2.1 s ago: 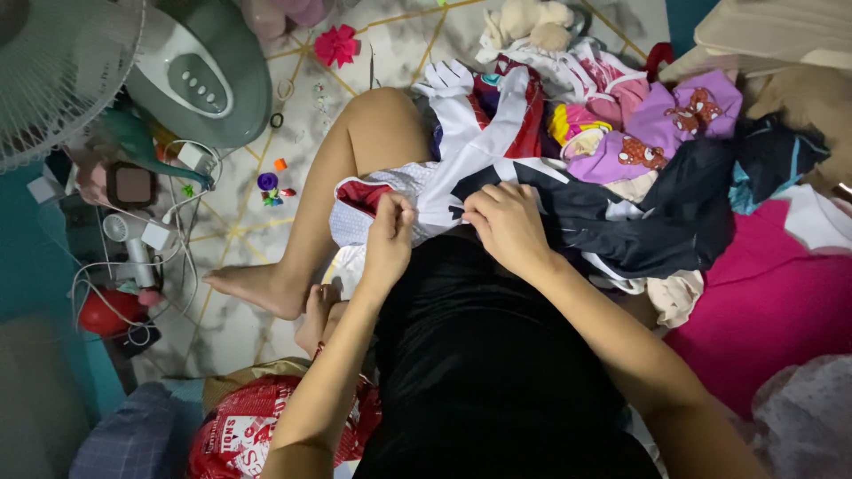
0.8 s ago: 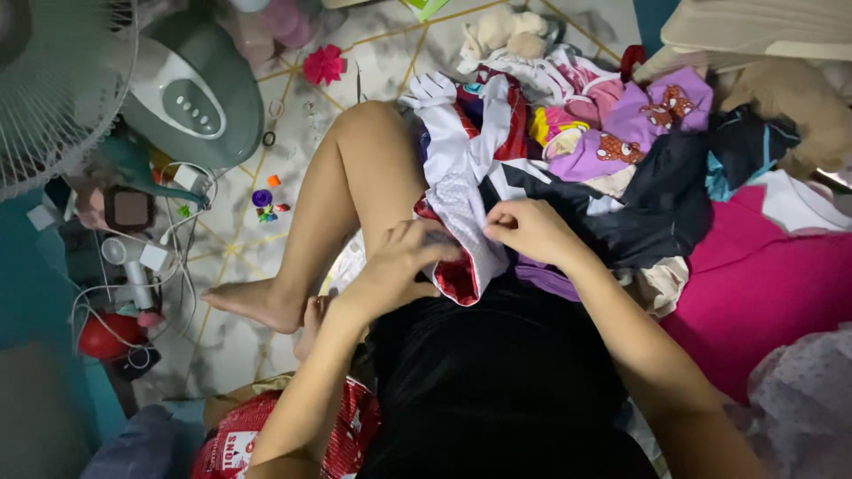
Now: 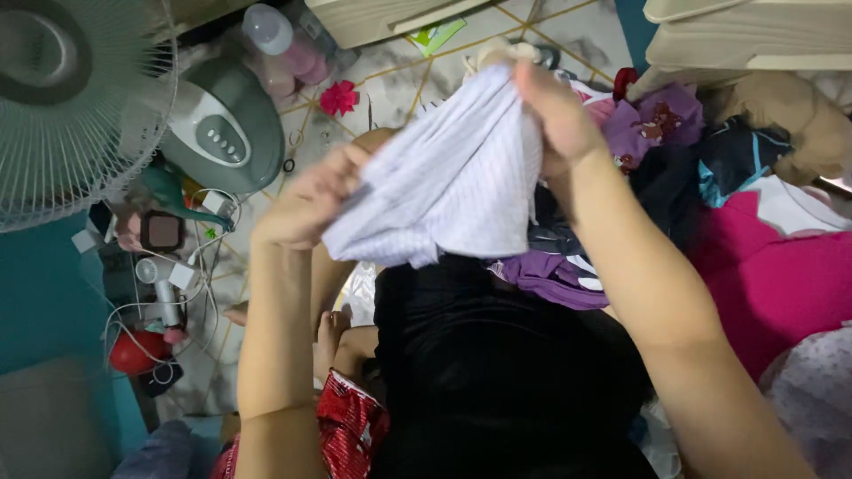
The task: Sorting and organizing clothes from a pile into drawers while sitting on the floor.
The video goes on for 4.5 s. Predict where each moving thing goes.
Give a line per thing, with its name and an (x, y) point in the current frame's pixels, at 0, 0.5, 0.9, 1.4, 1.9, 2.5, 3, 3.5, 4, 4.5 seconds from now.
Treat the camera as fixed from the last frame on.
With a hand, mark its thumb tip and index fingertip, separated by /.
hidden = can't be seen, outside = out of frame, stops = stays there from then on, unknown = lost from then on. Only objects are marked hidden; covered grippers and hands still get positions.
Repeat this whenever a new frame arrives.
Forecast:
black, white and red hooded spider costume: (459, 180) (456, 158) (484, 228) (482, 231) (462, 241) (417, 174) (403, 168) (435, 189) (488, 151) (525, 155)
left hand: (323, 192)/(356, 174) (313, 221)/(384, 158) (382, 283)/(382, 254) (397, 310)/(402, 297) (372, 262)/(390, 255) (265, 163)/(338, 118) (269, 172)/(330, 131) (196, 184)/(235, 131) (183, 159)/(217, 113) (321, 181)/(321, 171)
right hand: (516, 75)/(475, 85) (542, 57)/(509, 60) (541, 326)/(507, 301) (515, 310)/(500, 301) (511, 203)/(506, 192) (469, 225)/(465, 208) (540, 204)/(461, 133) (559, 238)/(554, 183) (709, 170)/(723, 152) (637, 217)/(646, 180)

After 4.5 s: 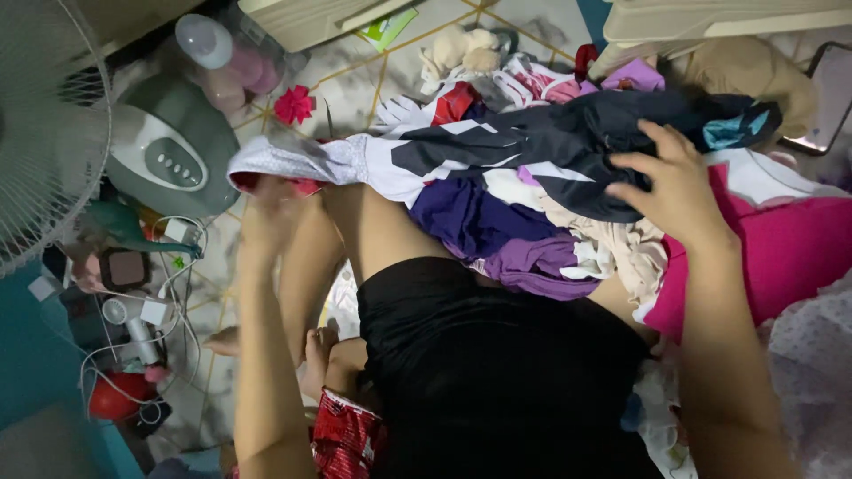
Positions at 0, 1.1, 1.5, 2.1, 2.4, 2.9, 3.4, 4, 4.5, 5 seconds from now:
black, white and red hooded spider costume: (493, 146) (592, 96) (594, 27) (540, 178) (517, 125) (497, 145) (538, 233) (552, 224) (540, 187) (536, 194)
left hand: (290, 196)/(288, 185) (469, 65)/(451, 49) outside (242, 74)/(231, 66) (396, 163)/(376, 127) (435, 238)/(443, 211) (400, 295)/(413, 279) (417, 160)/(417, 142) (355, 102)/(353, 66) (421, 301)/(430, 292)
right hand: (611, 197)/(615, 159) (668, 176)/(681, 144) outside outside (711, 112)/(728, 83) (766, 142)/(763, 129) outside (687, 166)/(672, 136) (760, 98)/(774, 87) (631, 291)/(608, 246)

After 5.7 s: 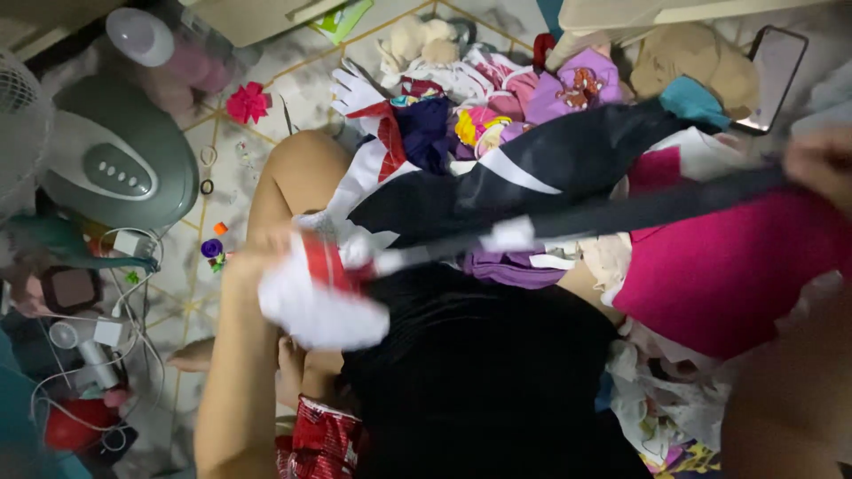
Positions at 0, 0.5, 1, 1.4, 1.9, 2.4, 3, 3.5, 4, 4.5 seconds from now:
black, white and red hooded spider costume: (493, 200) (495, 185) (468, 191) (470, 200) (467, 215) (445, 217) (397, 207) (424, 210) (426, 219) (432, 211)
left hand: (309, 267)/(332, 265) (334, 222)/(303, 196) (334, 270)/(307, 246) (302, 285)/(298, 252) (266, 350)/(262, 330) (218, 334)/(199, 299) (215, 346)/(199, 339) (235, 344)/(215, 326) (202, 266)/(190, 251) (341, 240)/(306, 223)

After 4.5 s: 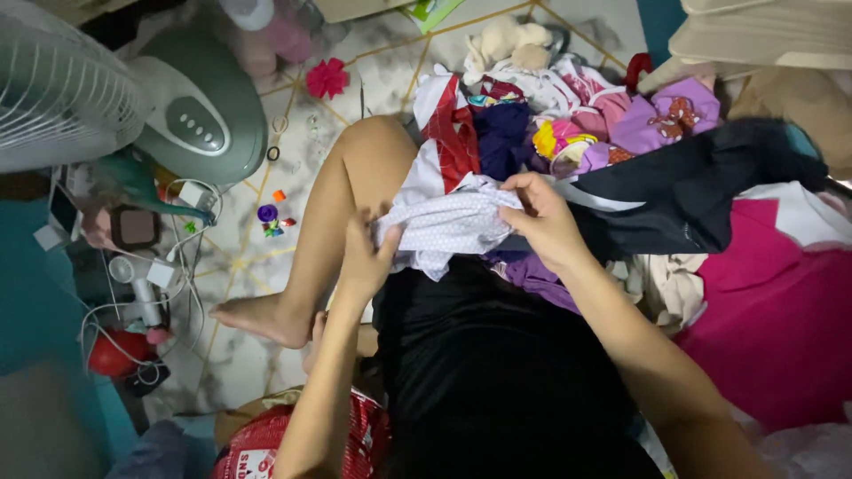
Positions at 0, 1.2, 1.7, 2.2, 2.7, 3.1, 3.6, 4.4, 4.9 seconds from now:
black, white and red hooded spider costume: (499, 220) (534, 214) (500, 225) (510, 219) (505, 215) (502, 221) (502, 207) (518, 206) (522, 207)
left hand: (401, 229)/(370, 205) (382, 248)/(374, 244) (371, 190)/(368, 188) (428, 108)/(423, 99) (416, 101)/(436, 123) (448, 127)/(440, 101) (454, 149)/(445, 126) (454, 120)/(448, 119) (471, 116)/(465, 108)
right hand: (500, 212)/(501, 189) (464, 239)/(468, 216) (463, 178)/(469, 172) (449, 163)/(458, 156) (455, 166)/(462, 156) (451, 196)/(448, 190) (473, 129)/(469, 115) (494, 131)/(497, 123) (497, 123)/(501, 123)

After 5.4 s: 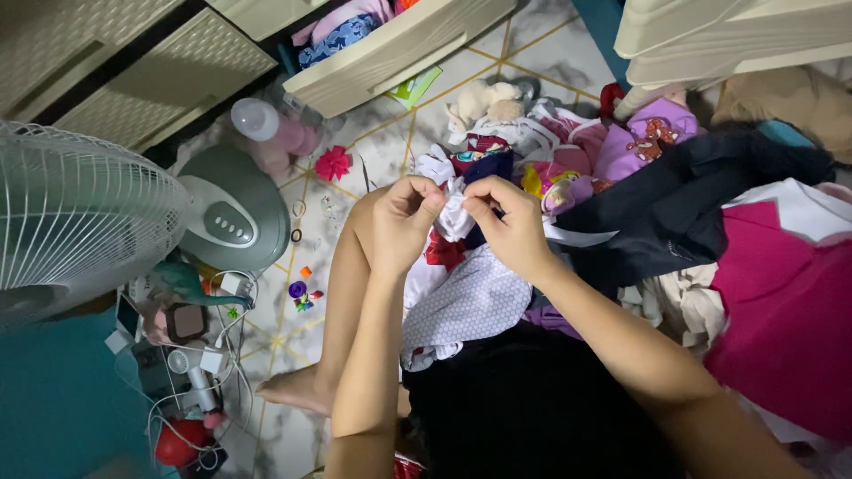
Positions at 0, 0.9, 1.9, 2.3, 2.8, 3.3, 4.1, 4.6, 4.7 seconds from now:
black, white and red hooded spider costume: (503, 269) (504, 270) (505, 270) (507, 273) (504, 276) (504, 279) (508, 268) (517, 254) (517, 258)
left hand: (441, 195)/(437, 195) (434, 199)/(429, 198) (443, 204)/(439, 202) (459, 209)/(455, 199) (452, 216)/(450, 213) (426, 203)/(420, 202) (457, 214)/(437, 167) (457, 221)/(439, 182) (461, 222)/(443, 183)
right hand: (465, 201)/(470, 199) (464, 208)/(463, 208) (470, 201)/(471, 205) (473, 200)/(472, 205) (474, 203)/(484, 201) (470, 205)/(483, 204) (472, 204)/(475, 196) (509, 170)/(505, 141) (492, 190)/(491, 149)

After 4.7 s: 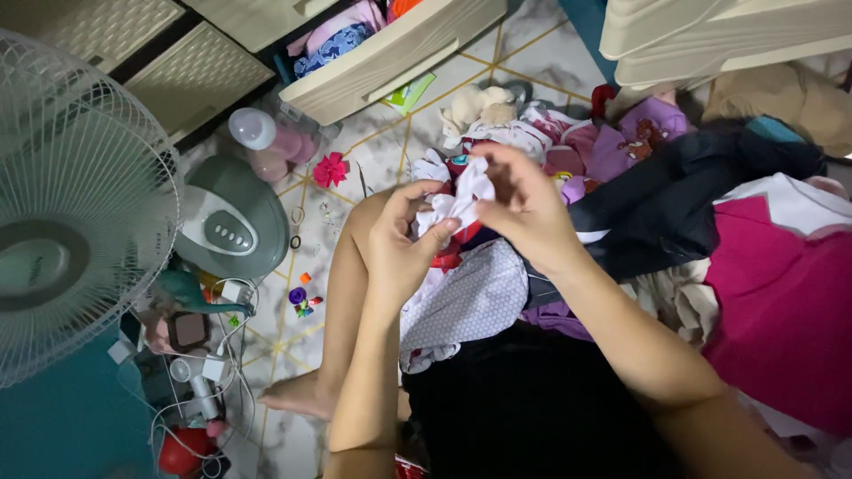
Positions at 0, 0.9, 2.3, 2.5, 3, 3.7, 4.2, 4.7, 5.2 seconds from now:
black, white and red hooded spider costume: (513, 259) (511, 256) (497, 281) (497, 281) (498, 284) (497, 278) (502, 275) (500, 279) (522, 252)
left hand: (457, 225)/(438, 187) (440, 220)/(425, 208) (430, 214)/(420, 207) (425, 211)/(418, 210) (438, 227)/(445, 212) (437, 212)/(440, 205) (443, 216)/(442, 210) (404, 212)/(400, 209) (399, 235)/(395, 237)
right hand: (485, 192)/(483, 152) (490, 178)/(489, 165) (446, 215)/(455, 206) (454, 213)/(464, 206) (452, 211)/(462, 204) (459, 208)/(462, 198) (461, 209)/(464, 203) (458, 212)/(465, 210) (442, 255)/(448, 237)

